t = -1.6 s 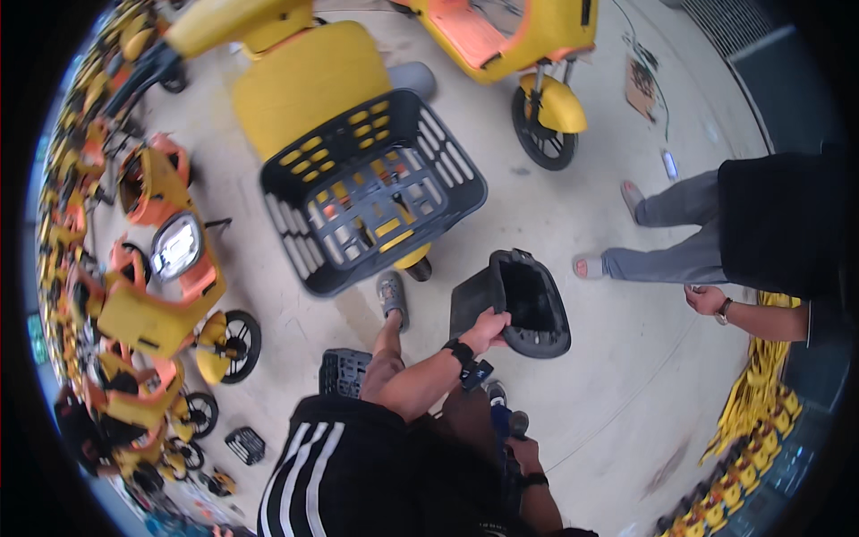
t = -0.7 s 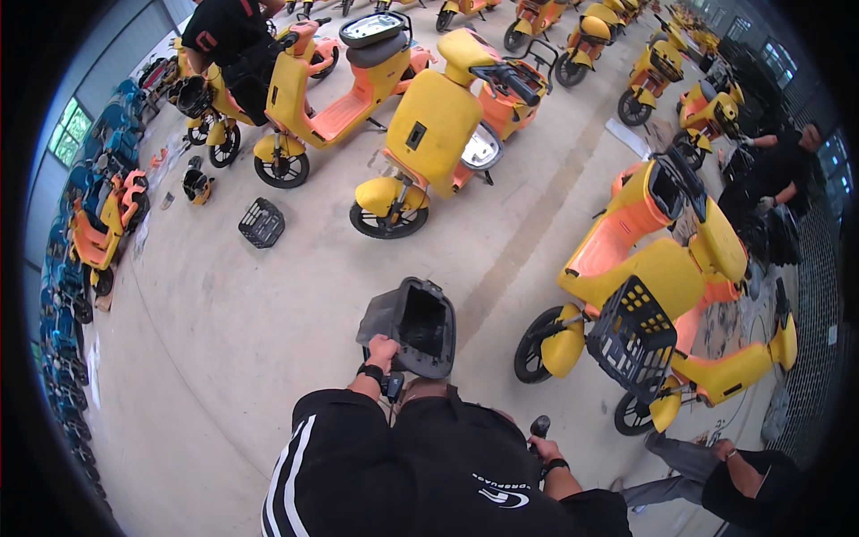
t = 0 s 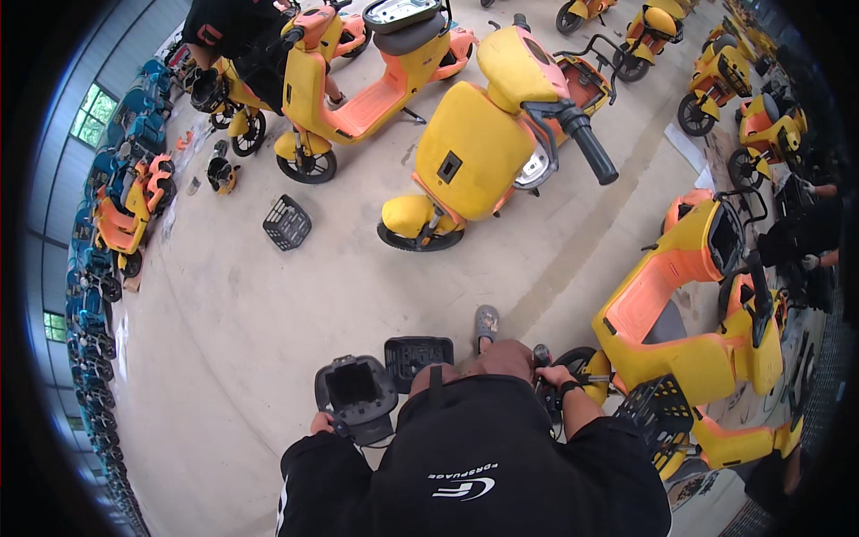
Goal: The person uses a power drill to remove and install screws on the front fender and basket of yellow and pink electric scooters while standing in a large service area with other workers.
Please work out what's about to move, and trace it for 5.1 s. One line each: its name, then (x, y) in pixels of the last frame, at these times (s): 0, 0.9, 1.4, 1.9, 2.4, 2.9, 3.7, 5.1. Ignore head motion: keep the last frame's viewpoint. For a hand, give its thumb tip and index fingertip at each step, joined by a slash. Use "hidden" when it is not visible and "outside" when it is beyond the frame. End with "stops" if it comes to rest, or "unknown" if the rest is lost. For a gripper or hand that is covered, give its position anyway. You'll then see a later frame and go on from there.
dark gray plastic storage bin: (356, 396) (292, 327) (300, 259) (315, 236) (307, 242) (289, 243) (336, 204) (383, 178)
red cordless drill: (541, 357) (509, 329) (454, 342) (423, 378) (433, 377) (459, 321) (398, 382) (419, 262)
left hand: (335, 427)/(332, 419) (294, 336)/(293, 337) (279, 278)/(280, 283) (285, 245)/(282, 249) (287, 249)/(286, 248) (264, 261)/(262, 257) (321, 222)/(319, 220) (356, 173)/(357, 159)
right hand: (538, 373)/(544, 380) (494, 338)/(503, 348) (436, 347)/(436, 360) (404, 378)/(407, 386) (414, 381)/(415, 387) (446, 335)/(456, 344) (398, 383)/(398, 389) (408, 264)/(412, 254)

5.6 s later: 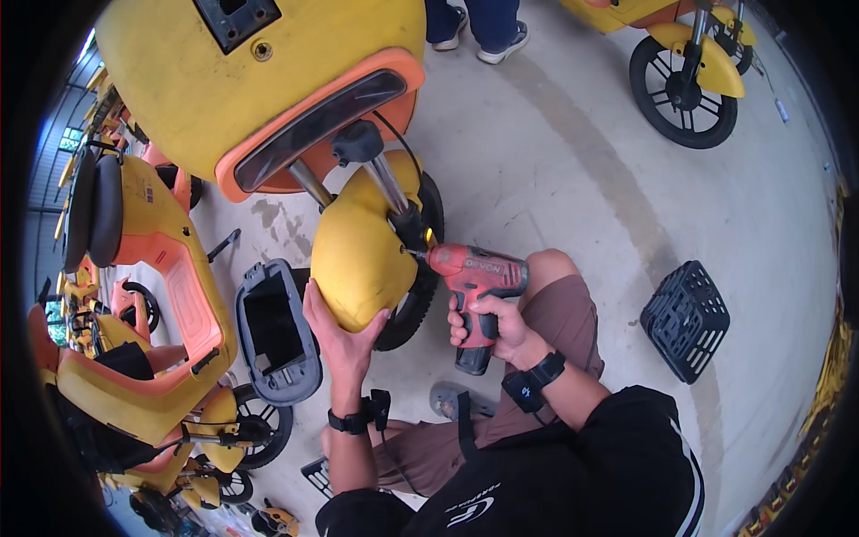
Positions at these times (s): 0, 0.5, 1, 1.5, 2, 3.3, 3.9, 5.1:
red cordless drill: (476, 282) (479, 275) (485, 272) (489, 262) (487, 237) (511, 227) (530, 245) (518, 237)
right hand: (477, 305)/(457, 306) (479, 294)/(460, 298) (489, 284)/(470, 285) (499, 277)/(477, 281) (489, 248)/(466, 251) (516, 235)/(490, 242) (537, 252)/(515, 258) (504, 254)/(493, 247)

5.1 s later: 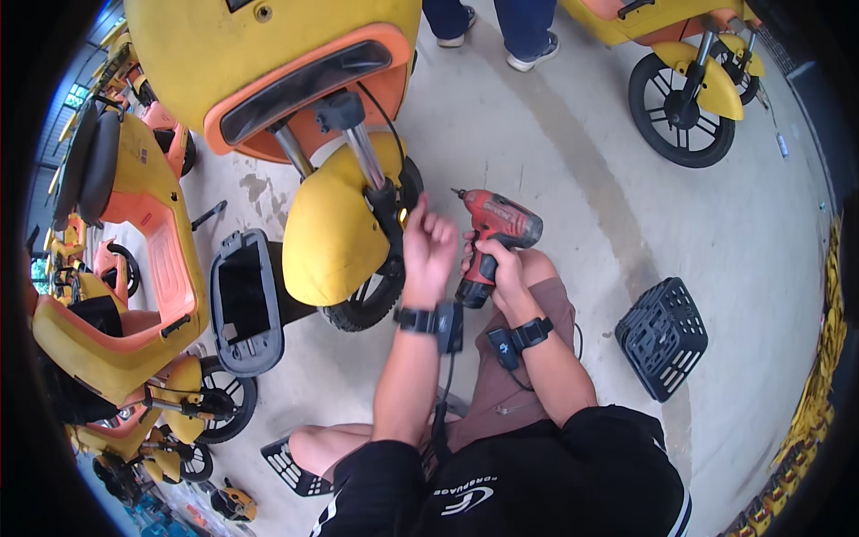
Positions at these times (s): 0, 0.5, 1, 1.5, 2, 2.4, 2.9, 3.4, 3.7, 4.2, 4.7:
red cordless drill: (499, 227) (475, 212) (477, 211) (477, 215) (536, 219) (535, 222) (514, 209) (531, 227) (555, 287) (369, 310) (346, 295)
scooter front wheel with yellow fender: (341, 231) (341, 231) (341, 231) (341, 231) (341, 231) (341, 231) (341, 231) (373, 229) (425, 210) stops
left hand: (415, 200)/(422, 199) (399, 292)/(401, 302) (414, 245)/(429, 238) (408, 213)/(426, 204) (402, 188)/(412, 174) (423, 191)/(434, 192) (248, 308)/(244, 304) (358, 304)/(366, 304) (468, 321)/(460, 289) (307, 294)/(346, 272) (360, 315)/(367, 289)
right hand: (482, 242)/(473, 235) (476, 229)/(452, 232) (483, 226)/(459, 231) (483, 227)/(459, 233) (542, 232)/(515, 228) (549, 235)/(525, 231) (525, 220)/(503, 220) (532, 254)/(513, 245) (538, 338)/(530, 292) (372, 352)/(383, 302) (392, 326)/(380, 293)

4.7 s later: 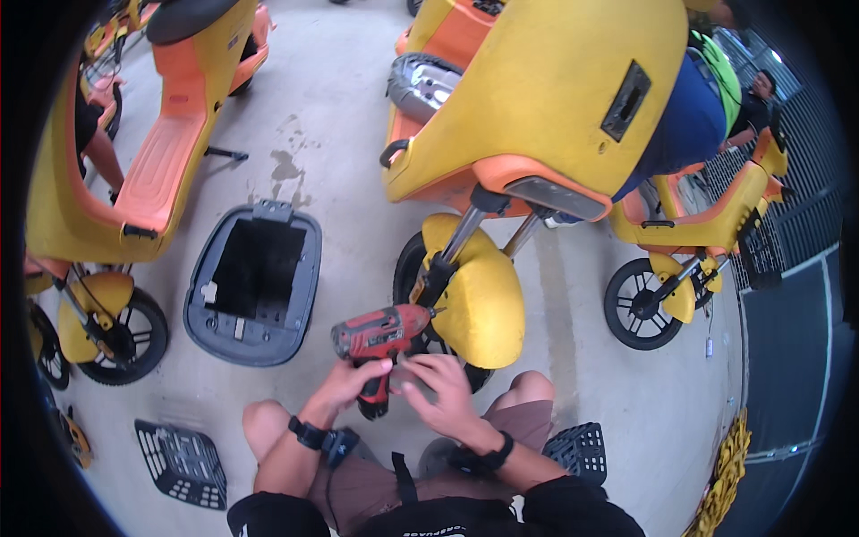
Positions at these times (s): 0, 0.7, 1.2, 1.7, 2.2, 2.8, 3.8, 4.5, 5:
red cordless drill: (378, 338) (377, 308) (392, 339) (403, 330) (415, 346) (411, 339) (416, 352) stops
left hand: (393, 363)/(397, 342) (388, 346)/(397, 323) (403, 376)/(409, 351) (416, 364)/(422, 343) (421, 365)/(427, 334) (426, 367)/(428, 343) stops
right hand: (416, 385)/(423, 354) (501, 320)/(527, 272) (494, 330)/(519, 284) (507, 317)/(527, 283) stops

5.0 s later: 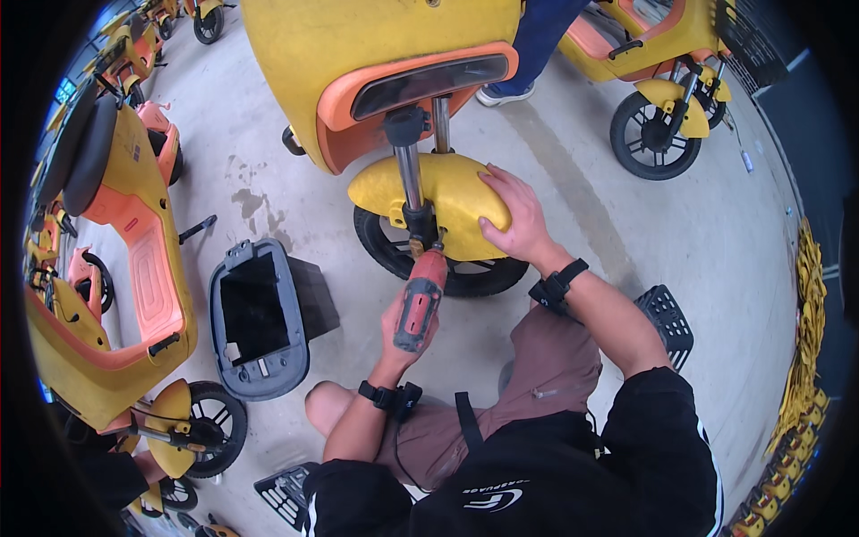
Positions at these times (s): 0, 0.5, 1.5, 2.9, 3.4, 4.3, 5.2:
red cordless drill: (420, 302) (417, 306) (423, 301) (372, 288) (383, 288) (365, 322) (389, 356)
left hand: (436, 313)/(426, 286) (434, 314)/(421, 281) (428, 312)/(413, 272) (397, 307)/(393, 291) (390, 301)/(377, 267) (387, 341)/(380, 319) (413, 377)/(378, 343)
right hand: (490, 222)/(490, 178) (490, 223)/(490, 177) (490, 222)/(491, 177) (490, 225)/(494, 183) (488, 228)/(493, 186) (433, 266)/(417, 267) (423, 389)/(429, 386)

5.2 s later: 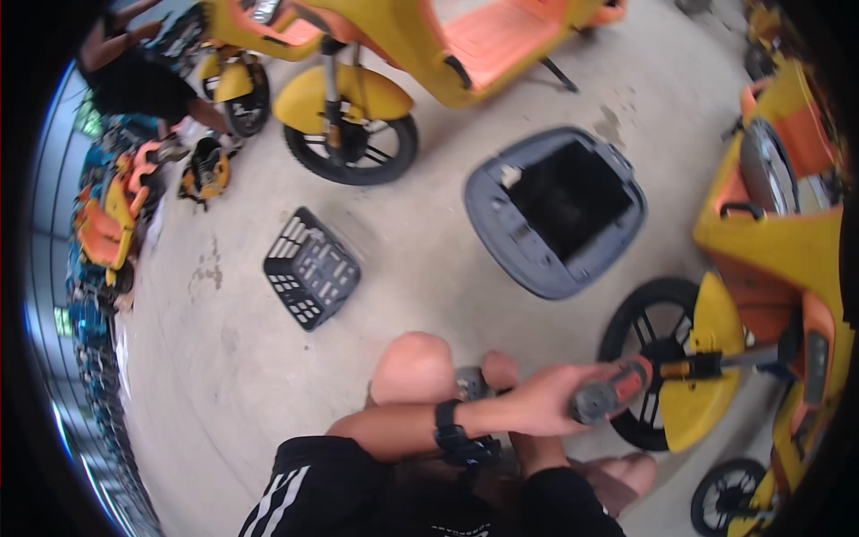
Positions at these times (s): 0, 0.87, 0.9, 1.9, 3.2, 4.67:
red cordless drill: (612, 391) (645, 406) (643, 404) (639, 363) (351, 341) hidden
left hand: (597, 424)/(621, 374) (634, 397)/(661, 357) (632, 395)/(658, 354) (634, 380)/(656, 321) (300, 441)/(332, 386) unknown
right hand: (489, 364)/(491, 367) (651, 227)/(643, 234) (649, 226)/(642, 232) (642, 374)/(628, 373) unknown

